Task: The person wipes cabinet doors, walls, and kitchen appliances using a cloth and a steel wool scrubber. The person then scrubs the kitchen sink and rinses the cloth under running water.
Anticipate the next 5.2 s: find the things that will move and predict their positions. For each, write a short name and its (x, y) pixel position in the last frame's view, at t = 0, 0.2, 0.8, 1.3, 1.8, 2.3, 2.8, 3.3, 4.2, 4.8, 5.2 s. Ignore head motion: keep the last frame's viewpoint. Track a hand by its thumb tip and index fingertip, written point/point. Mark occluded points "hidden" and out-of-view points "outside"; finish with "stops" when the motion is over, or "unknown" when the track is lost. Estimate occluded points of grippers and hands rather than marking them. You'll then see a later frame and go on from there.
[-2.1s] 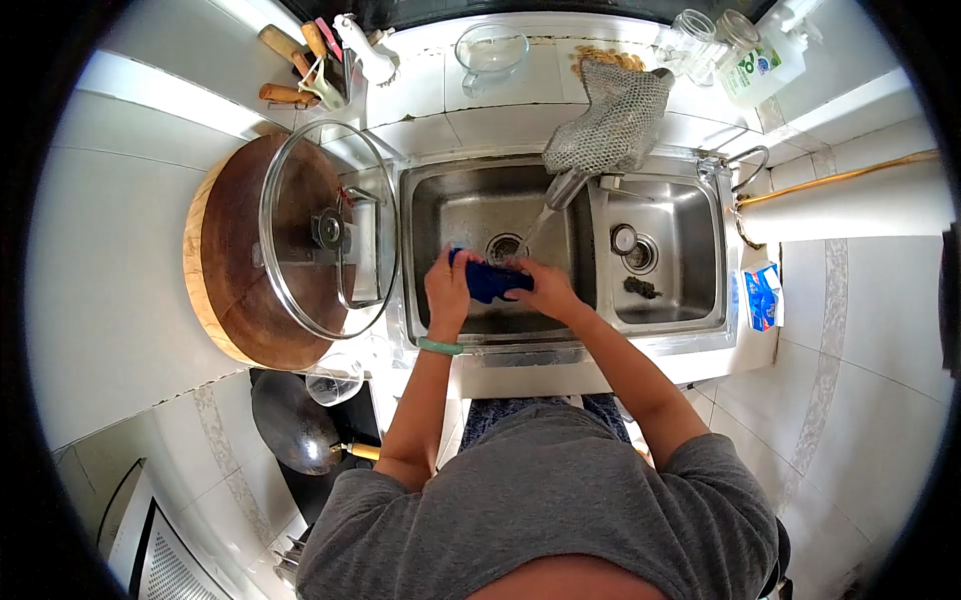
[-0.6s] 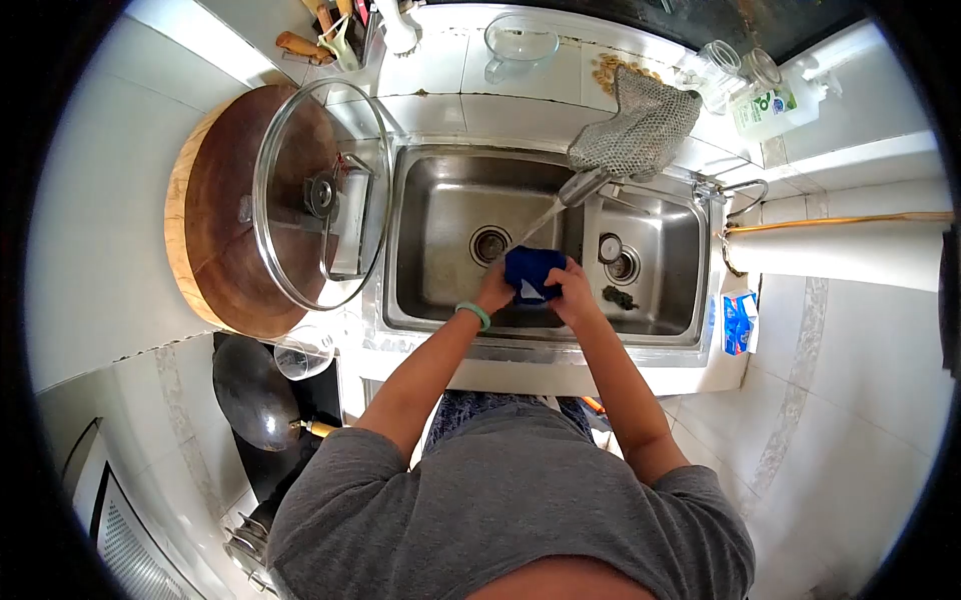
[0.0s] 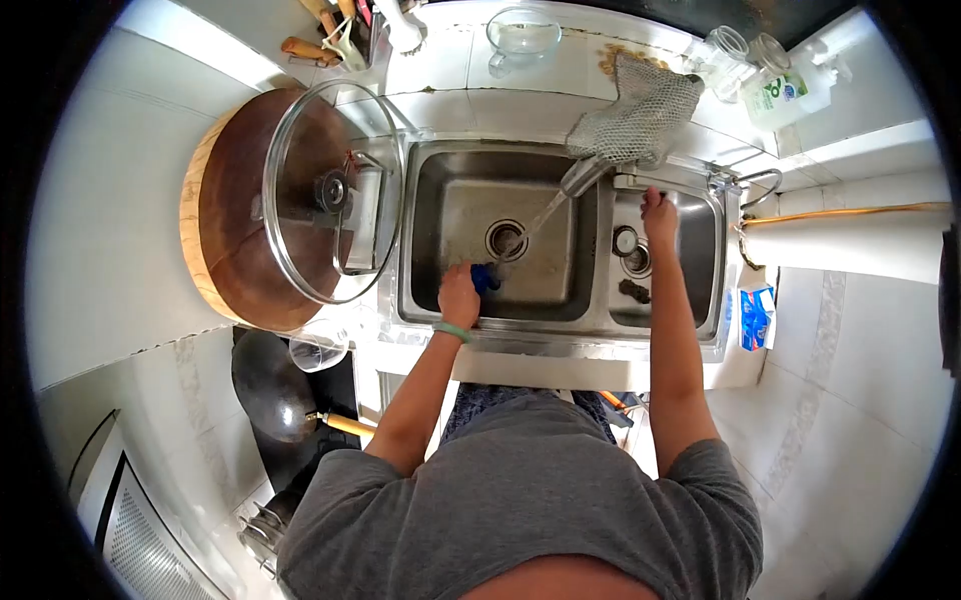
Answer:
dark blue cloth: (485, 277) (482, 284) (545, 255) (532, 267) (521, 266) (523, 276) (542, 268) (573, 190) (561, 228) (522, 232) (504, 245)
metal faucet lever handle: (644, 184) (644, 185) (643, 183) (643, 183) (643, 183) (643, 183) (643, 183) (631, 188) (609, 197) (643, 189) (642, 194)
left hand: (468, 289)/(469, 264) (465, 296)/(469, 270) (538, 259)/(533, 245) (509, 264)/(514, 234) (503, 269)/(512, 256) (522, 297)/(513, 294) (548, 290)/(537, 289) (589, 209)/(578, 218) (555, 236)/(548, 237) (517, 221)/(505, 205) (493, 208)/(489, 216)
right hand: (650, 184)/(642, 200) (642, 191)/(640, 205) (537, 284)/(545, 246) (526, 277)/(519, 277) (531, 283)/(535, 272) (538, 281)/(527, 263) (544, 270)/(545, 252) (576, 176)/(568, 166) (592, 208)/(589, 176) (648, 201)/(652, 188) (516, 239)/(524, 245)

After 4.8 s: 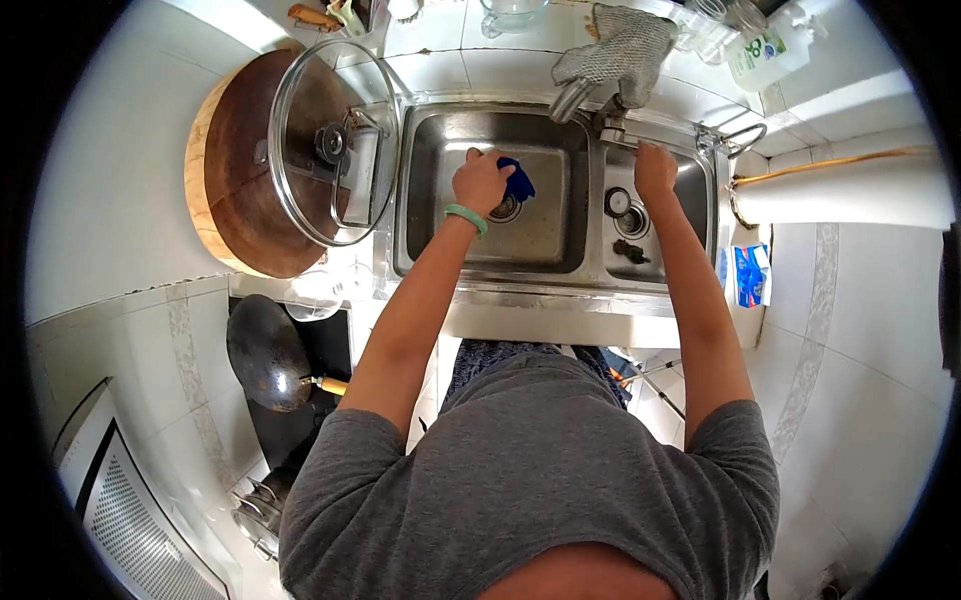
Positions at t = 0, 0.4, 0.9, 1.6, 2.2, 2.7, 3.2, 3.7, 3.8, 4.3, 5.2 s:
dark blue cloth: (515, 180) (497, 196) (482, 199) (489, 204) (505, 197) (498, 193) (513, 203) (501, 209) (509, 207) (493, 202) (515, 208)
left hand: (510, 169)/(498, 156) (487, 162)/(483, 172) (470, 176)/(476, 178) (465, 199)/(456, 192) (464, 204)/(460, 206) (497, 200)/(513, 208) (500, 193)/(511, 203) (508, 204)/(506, 214) (509, 204)/(503, 211) (484, 215)/(478, 195) (487, 218)/(496, 193)
right hand: (637, 154)/(641, 143) (509, 186)/(518, 195) (484, 185)/(487, 199) (520, 184)/(522, 183) (532, 191)/(535, 185) (484, 193)/(504, 185) (502, 189)/(519, 184) (494, 201)/(511, 200) (496, 202)/(512, 203) (493, 204)/(507, 190) (633, 138)/(630, 152)

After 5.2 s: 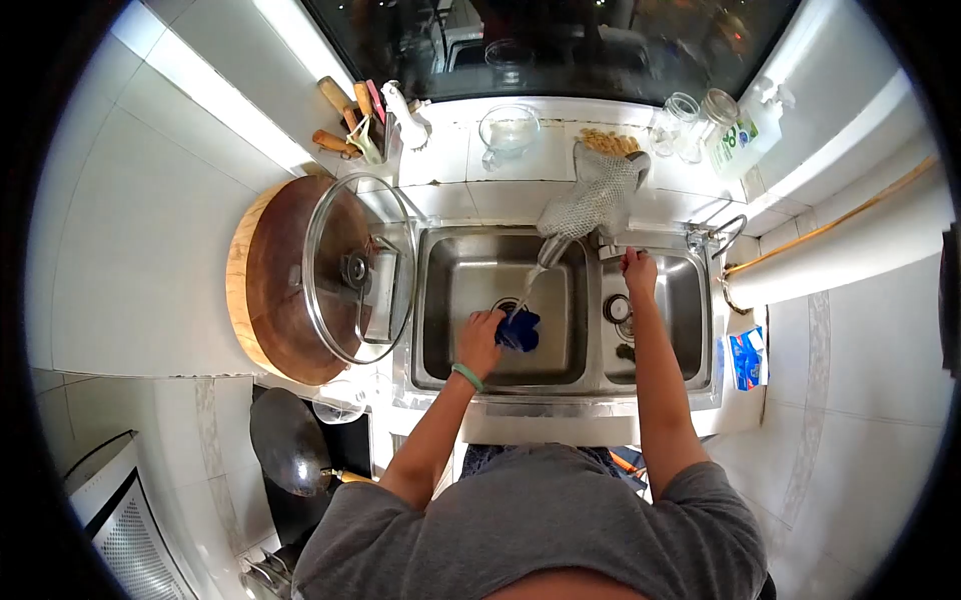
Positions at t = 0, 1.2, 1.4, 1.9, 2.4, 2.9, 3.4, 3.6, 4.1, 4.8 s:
dark blue cloth: (518, 330) (532, 337) (536, 348) (534, 323) (545, 330) (538, 339) (525, 311) (522, 316) (527, 299) (531, 300)
left hand: (494, 339)/(501, 317) (507, 331)/(507, 307) (518, 337)/(527, 315) (522, 333)/(525, 316) (513, 342)/(519, 306) (511, 321)/(526, 307) (524, 334)/(524, 315) (527, 342)/(525, 331) (533, 324)/(521, 325) (533, 317)/(523, 319)
right hand: (625, 250)/(623, 263) (522, 340)/(517, 344) (517, 349)/(511, 355) (542, 328)/(533, 308) (527, 337)/(535, 342) (519, 353)/(530, 354) (534, 310)/(508, 282) (528, 310)/(497, 286) (531, 305)/(530, 280) (532, 306)/(543, 304)

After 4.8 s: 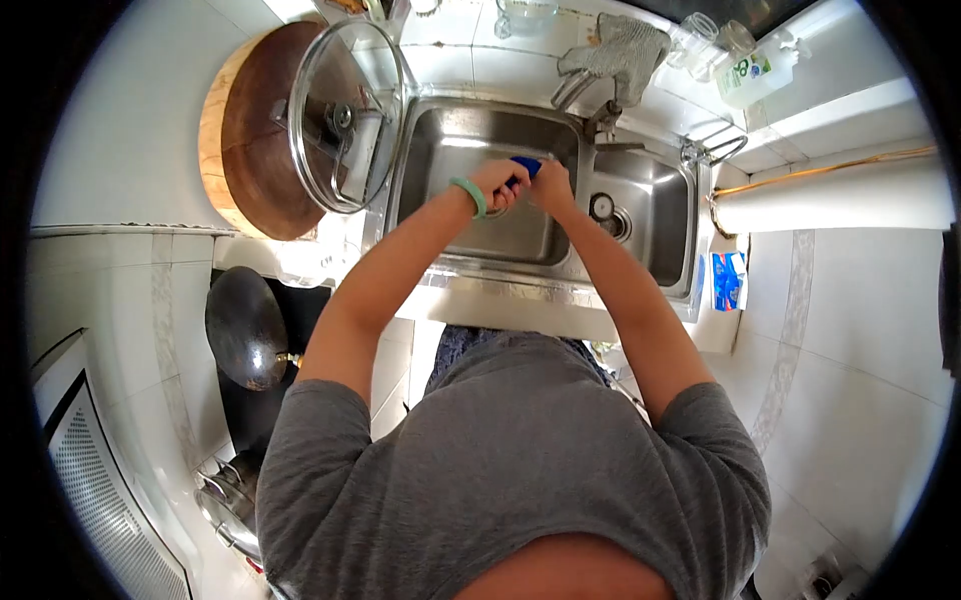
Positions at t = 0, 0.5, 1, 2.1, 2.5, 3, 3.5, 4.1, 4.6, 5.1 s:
dark blue cloth: (524, 168) (541, 156) (533, 175) (502, 201) (493, 200) (477, 226) (419, 295) (664, 314) (700, 360) (728, 354)
left hand: (527, 180)/(516, 181) (502, 164)/(542, 145) (508, 168)/(551, 151) (514, 215)/(508, 212) (502, 209)/(483, 222) (472, 237)/(471, 207) (416, 206)/(443, 190) (470, 231)/(493, 220) (470, 240)/(493, 225) (511, 239)/(536, 228)
right hand: (522, 178)/(533, 179) (518, 199)/(537, 206) (529, 199)/(529, 191) (518, 197)/(519, 181) (505, 213)/(511, 208) (479, 243)/(486, 200) (432, 320)/(416, 304) (642, 332)/(659, 318) (696, 350)/(708, 359) (710, 345)/(719, 344)

